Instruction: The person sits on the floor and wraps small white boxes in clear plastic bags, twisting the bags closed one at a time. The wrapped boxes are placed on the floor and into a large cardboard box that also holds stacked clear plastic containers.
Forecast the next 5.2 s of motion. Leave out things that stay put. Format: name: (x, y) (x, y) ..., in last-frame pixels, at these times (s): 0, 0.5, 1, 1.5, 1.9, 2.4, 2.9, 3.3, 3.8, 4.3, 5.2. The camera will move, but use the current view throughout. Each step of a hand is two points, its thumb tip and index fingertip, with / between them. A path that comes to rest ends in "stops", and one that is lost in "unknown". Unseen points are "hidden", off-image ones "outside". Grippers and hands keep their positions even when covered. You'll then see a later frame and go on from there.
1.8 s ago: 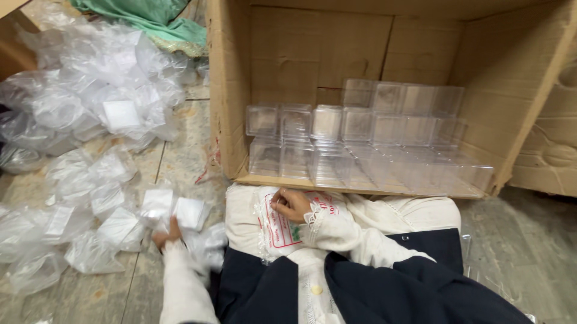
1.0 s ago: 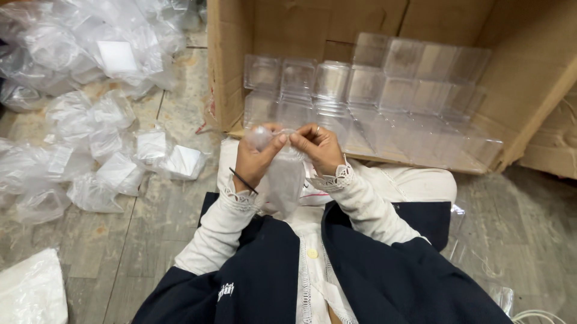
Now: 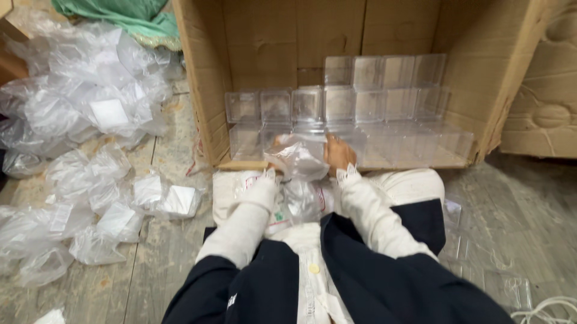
small box in clear plastic bag: (303, 157) (241, 206) (230, 197) (154, 192) (152, 191) (152, 191) (152, 191) (152, 191) (152, 191) (152, 191) hidden
small box in clear plastic bag: hidden hidden hidden hidden (228, 200) (266, 204) (276, 212) (283, 216) (325, 177) (319, 190) (147, 187)
bunch of empty clear plastic bags: (298, 196) (258, 230) (247, 242) (182, 207) (208, 185) (238, 169) (251, 172) (267, 180) (297, 213) (296, 202) (180, 220)
left hand: (295, 141)/(297, 145) (246, 187)/(253, 196) (212, 207)/(220, 203) (168, 182)/(157, 186) (173, 159)/(193, 143) (264, 164)/(265, 160) (276, 165)/(273, 176) (282, 173)/(286, 185) (317, 141)/(317, 145) (315, 167)/(317, 176) (152, 185)/(145, 199)
right hand: (327, 142)/(328, 134) (268, 186)/(268, 187) (238, 197)/(241, 196) (243, 189)/(245, 177) (248, 199)/(250, 181) (285, 164)/(282, 159) (289, 170)/(287, 171) (301, 167)/(300, 173) (357, 146)/(358, 140) (344, 171)/(342, 177) (276, 195)/(280, 193)

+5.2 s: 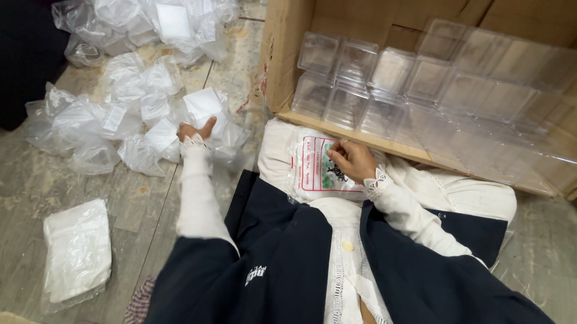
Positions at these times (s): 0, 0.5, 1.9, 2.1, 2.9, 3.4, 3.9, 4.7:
small box in clear plastic bag: hidden (311, 158) (365, 168) (370, 173) (376, 188) (423, 160) (394, 191) (230, 151)
bunch of empty clear plastic bags: (225, 148) (274, 121) (331, 132) (339, 140) (346, 141) (397, 128) (348, 198) (226, 189)
left hand: (209, 106)/(198, 119) (279, 103)/(298, 100) (362, 139)/(358, 137) (368, 141)/(359, 148) (364, 150)/(372, 158) (417, 129)/(408, 141) (381, 171)/(373, 189) (234, 158)/(215, 157)
right hand: (329, 153)/(333, 153) (312, 153)/(319, 137) (375, 145)/(371, 146) (382, 148)/(380, 146) (419, 169)/(417, 170) (459, 156)/(455, 156) (403, 170)/(402, 164) (422, 151)/(477, 136)

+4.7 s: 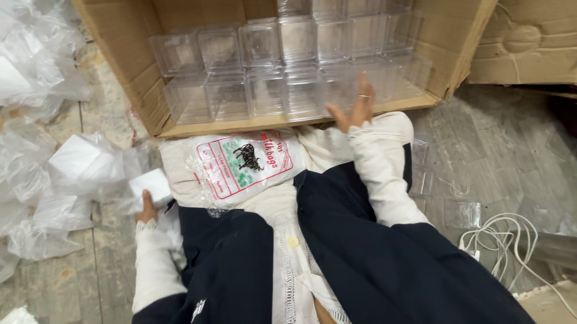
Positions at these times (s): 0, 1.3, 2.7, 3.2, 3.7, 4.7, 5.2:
small box in clear plastic bag: (150, 188) (98, 143) stops
small box in clear plastic bag: hidden (258, 166) (263, 173) (266, 129) (221, 145) (162, 165) (136, 176)
bunch of empty clear plastic bags: (170, 225) (221, 143) (215, 146) (235, 113) (176, 117) (198, 219) (168, 208)
left hand: (162, 192)/(142, 199) (246, 133)/(250, 138) (230, 143)/(241, 148) (236, 118)/(231, 110) (205, 125)/(195, 109) (174, 220)/(170, 188) (160, 197)/(126, 185)
right hand: (329, 108)/(364, 75) (266, 135)/(264, 136) (292, 126)/(294, 126) (290, 89)/(292, 91) (252, 113)/(250, 116) (219, 172)/(216, 160) (304, 111)/(333, 73)

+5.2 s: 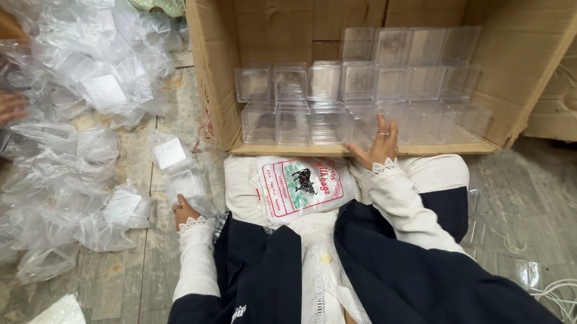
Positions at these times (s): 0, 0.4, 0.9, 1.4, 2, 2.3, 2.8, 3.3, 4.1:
small box in clear plastic bag: hidden hidden (278, 170) (296, 184) (302, 191) (318, 146) (279, 200) (227, 218) (175, 223)
bunch of empty clear plastic bags: (207, 221) (208, 189) (243, 150) (255, 160) (258, 177) (303, 171) (256, 208) (253, 258) hidden
left hand: (203, 210)/(176, 194) (187, 164)/(184, 159) (243, 138)/(260, 136) (283, 152)/(280, 151) (270, 160)/(281, 165) (296, 112)/(292, 114) (246, 176)/(250, 189) (229, 249)/(227, 236) (167, 230)/(150, 232)
right hand: (349, 146)/(382, 115) (300, 145)/(321, 108) (289, 159)/(288, 151) (303, 149)/(300, 152) (327, 156)/(323, 155) (339, 119)/(339, 123) (290, 171)/(296, 180) (243, 228)/(241, 218) (197, 214)/(182, 185)

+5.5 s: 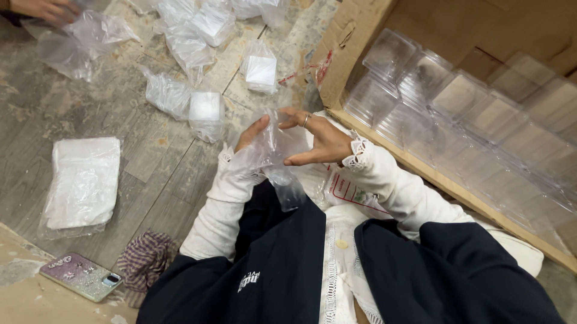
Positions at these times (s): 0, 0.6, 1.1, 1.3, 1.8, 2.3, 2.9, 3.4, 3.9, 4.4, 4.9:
small box in clear plastic bag: (206, 108) (206, 108) (206, 108) (206, 108) (207, 15) hidden hidden hidden hidden hidden hidden
small box in clear plastic bag: (275, 147) (272, 142) (238, 124) (200, 126) (201, 50) (196, 20) stops
small box in clear plastic bag: hidden hidden hidden hidden (246, 105) (284, 108) (387, 127) (395, 171) (397, 188) (399, 185) (394, 189)
bunch of empty clear plastic bags: (288, 192) (305, 182) (276, 179) (240, 154) hidden hidden hidden hidden hidden hidden hidden
left hand: (262, 116)/(280, 112) (256, 118)/(262, 111) (241, 131)/(241, 130) (200, 123)/(208, 134) (204, 46)/(212, 67) (254, 77)/(276, 72) (394, 128)/(397, 117) (412, 147)/(399, 151) (411, 154)/(400, 157) (417, 158)/(408, 160) (411, 162)/(405, 166)
right hand: (291, 163)/(285, 127) (283, 149)/(281, 128) (246, 146)/(248, 116) (239, 120)/(253, 94) (253, 82)/(262, 69) (280, 124)/(294, 73) (394, 162)/(378, 174) (426, 158)/(422, 154) (422, 171)/(418, 166) (433, 167)/(427, 168) (428, 176)/(428, 178)

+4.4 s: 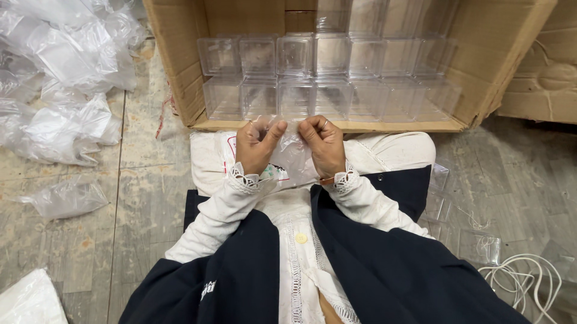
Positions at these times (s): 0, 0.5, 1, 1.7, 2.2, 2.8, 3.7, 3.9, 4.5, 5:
small box in clear plastic bag: (290, 153) (288, 159) (279, 167) (230, 106) (229, 109) (222, 176) (141, 190) (133, 170) (120, 141) hidden
left hand: (283, 124)/(283, 130) (286, 130)/(287, 136) (271, 143)/(278, 155) (207, 85)/(208, 85) (204, 94)/(206, 109) (205, 164)/(207, 151) (153, 191)/(126, 195) (159, 187)/(133, 180) (270, 60)/(255, 32) (318, 75)/(317, 60)
right hand: (304, 123)/(302, 126) (301, 133)/(304, 133) (286, 156)/(288, 156) (248, 98)/(252, 97) (247, 87)/(250, 95) (239, 149)/(241, 150) (244, 156)/(246, 152) (255, 164)/(257, 160) (419, 58)/(437, 48) (414, 37)/(453, 25)

